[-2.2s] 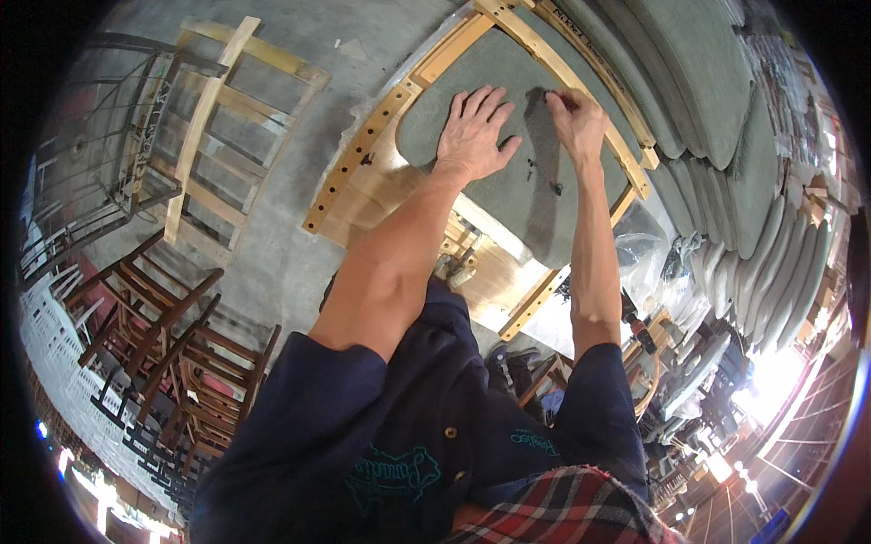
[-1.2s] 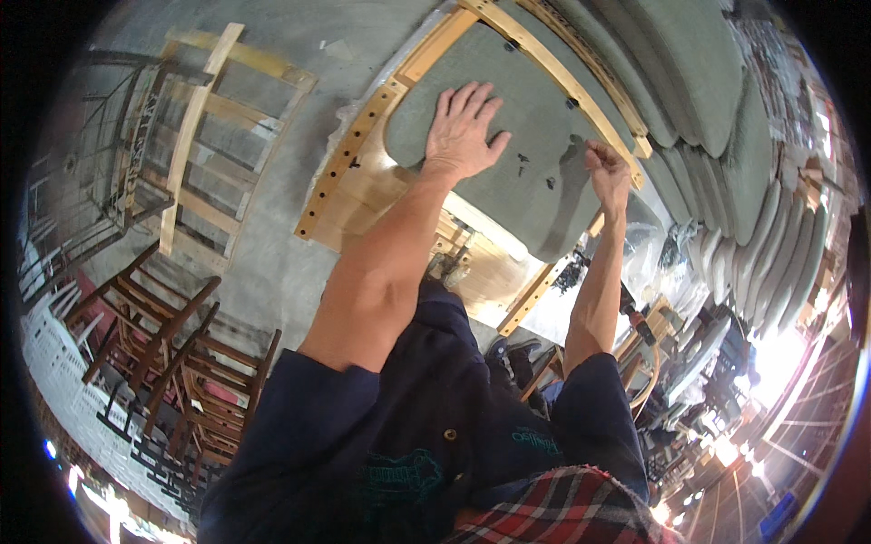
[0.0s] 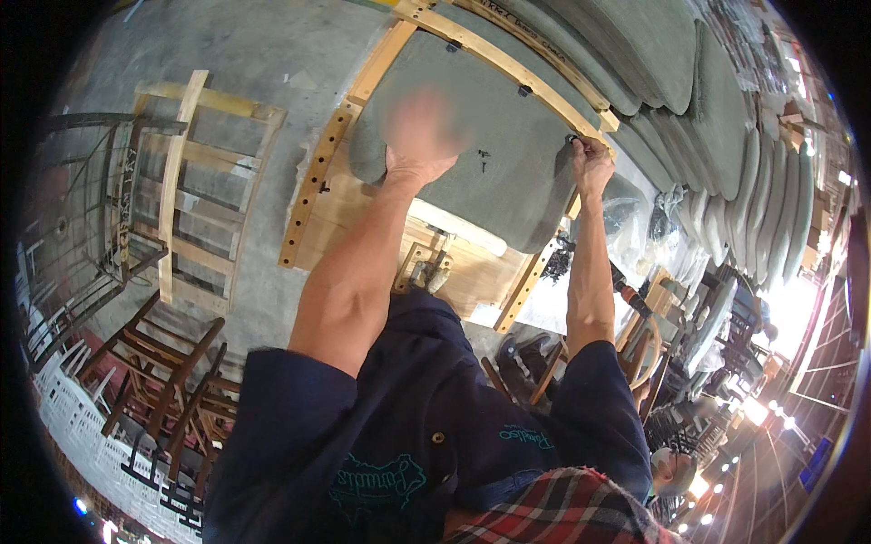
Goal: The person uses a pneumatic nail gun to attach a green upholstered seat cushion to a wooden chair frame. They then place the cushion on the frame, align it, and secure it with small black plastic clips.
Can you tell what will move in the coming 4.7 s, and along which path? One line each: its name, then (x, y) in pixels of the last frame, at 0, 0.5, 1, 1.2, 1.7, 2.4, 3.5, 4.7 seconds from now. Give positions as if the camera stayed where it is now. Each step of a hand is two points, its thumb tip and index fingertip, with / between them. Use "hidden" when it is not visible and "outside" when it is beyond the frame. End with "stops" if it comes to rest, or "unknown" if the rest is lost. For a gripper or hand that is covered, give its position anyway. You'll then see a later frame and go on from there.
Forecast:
small black plastic clip: (524, 91) (524, 91) (524, 91) (524, 91) (524, 91) (524, 91) (524, 91) (540, 140)
right hand: (575, 140)/(581, 139) (579, 137)/(585, 141) (524, 183)/(540, 172) (522, 182)/(539, 170) (516, 183)/(534, 171) (513, 112)/(529, 95) (507, 155)/(514, 149) (536, 147)/(552, 140)

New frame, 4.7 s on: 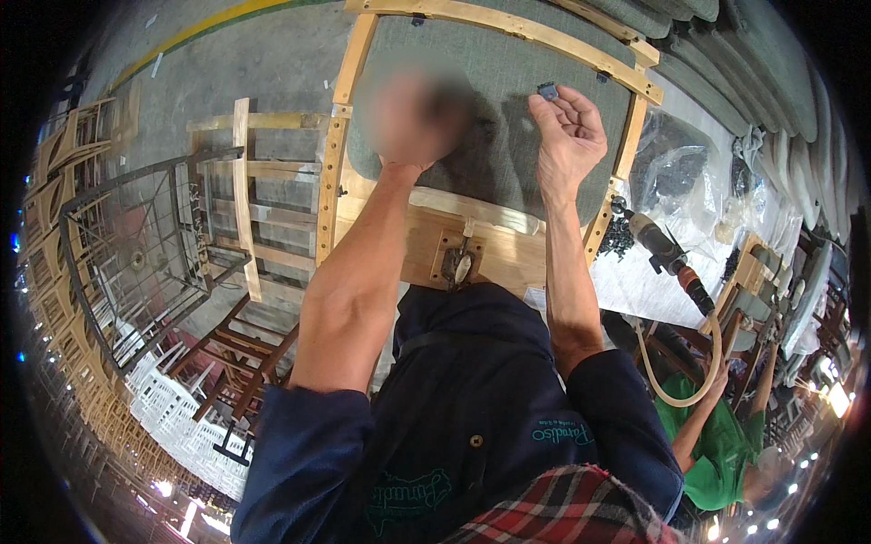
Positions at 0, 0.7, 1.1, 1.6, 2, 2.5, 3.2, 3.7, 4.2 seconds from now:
small black plastic clip: (547, 91) (547, 87) (549, 88) (555, 86) (544, 91) (550, 92) (521, 75) (527, 52) (521, 39)
right hand: (536, 101)/(555, 88) (533, 97)/(555, 90) (535, 96)/(556, 87) (541, 99)/(564, 83) (536, 104)/(552, 83) (541, 103)/(557, 82) (529, 83)/(527, 73) (521, 56)/(533, 51) (518, 42)/(530, 53)

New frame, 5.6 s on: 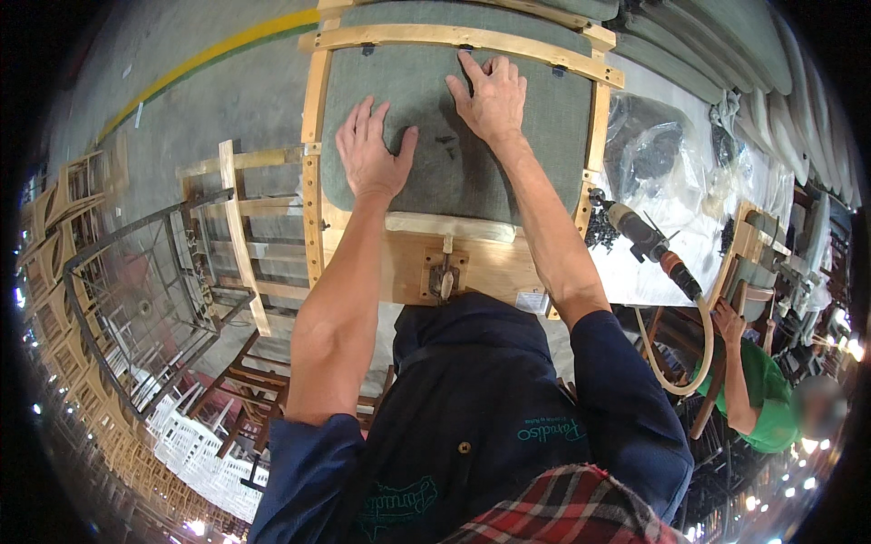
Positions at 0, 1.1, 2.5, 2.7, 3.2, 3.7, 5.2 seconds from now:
small black plastic clip: (558, 71) (538, 86) (561, 72) stops
right hand: (453, 81)/(463, 55) (543, 92)/(545, 85) (560, 73)/(571, 78) (559, 71)/(569, 77) (566, 87)/(569, 82) (550, 80)/(557, 72) (425, 76)/(430, 75)

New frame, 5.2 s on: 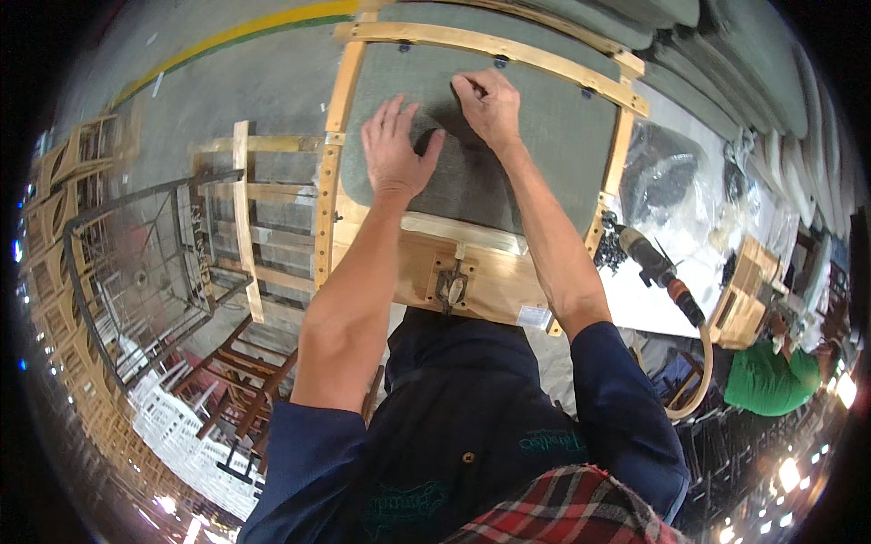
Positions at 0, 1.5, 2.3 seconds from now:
left hand: (438, 133)/(416, 103) (467, 148)/(465, 128) (450, 134)/(441, 130)
right hand: (459, 81)/(464, 80) (543, 200)/(553, 182) (537, 192)/(549, 173)

